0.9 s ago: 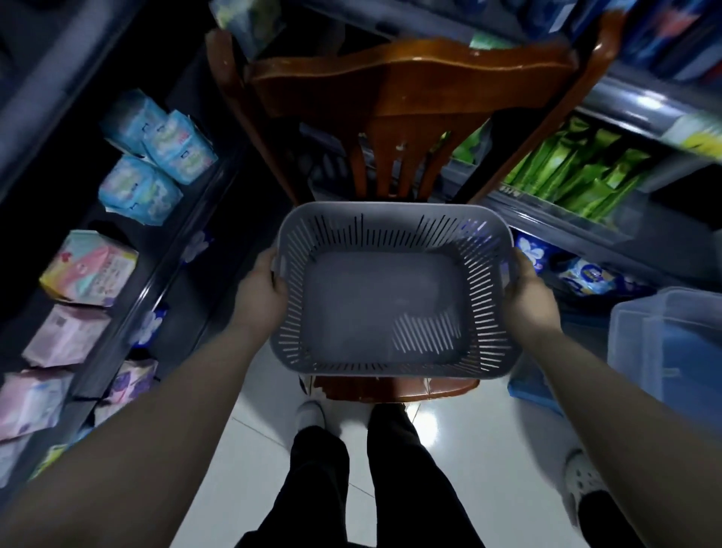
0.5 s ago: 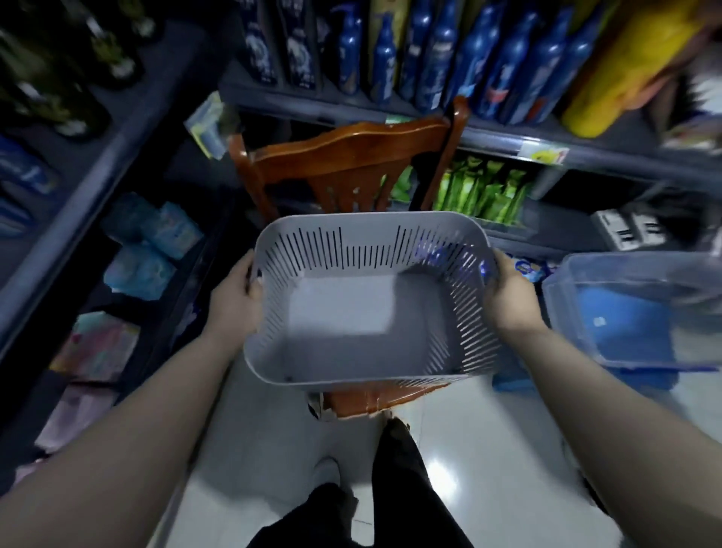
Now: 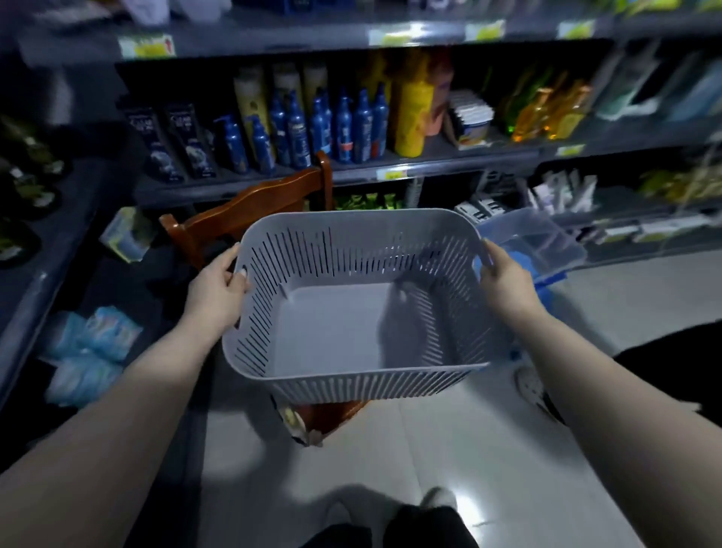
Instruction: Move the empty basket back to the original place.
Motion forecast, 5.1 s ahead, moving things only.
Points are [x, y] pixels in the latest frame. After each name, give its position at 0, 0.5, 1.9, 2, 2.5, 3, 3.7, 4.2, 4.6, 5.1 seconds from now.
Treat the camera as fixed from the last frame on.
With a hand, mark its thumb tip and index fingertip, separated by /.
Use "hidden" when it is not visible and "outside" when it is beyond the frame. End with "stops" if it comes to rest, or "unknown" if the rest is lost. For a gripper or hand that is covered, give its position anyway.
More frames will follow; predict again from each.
gray slotted plastic basket: [363, 303] [583, 393] outside hidden hidden hidden hidden hidden hidden hidden
left hand: [239, 266]/[235, 239] [447, 308]/[438, 258] outside outside unknown
right hand: [486, 265]/[481, 240] outside unknown

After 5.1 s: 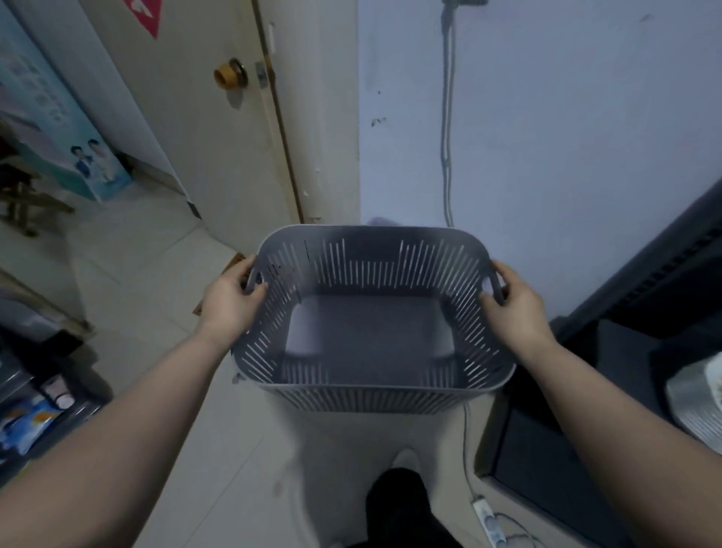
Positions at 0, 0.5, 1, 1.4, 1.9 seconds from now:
gray slotted plastic basket: [373, 316] [402, 235] [413, 219] stops
left hand: [265, 281]/[257, 255] [320, 197]/[312, 180] [360, 176]/[356, 172] [368, 178]/[370, 171] [366, 197]/[370, 176]
right hand: [484, 291]/[488, 258] [493, 222]/[500, 199] [489, 225]/[501, 207] [479, 229]/[494, 218] [476, 242]/[500, 225]

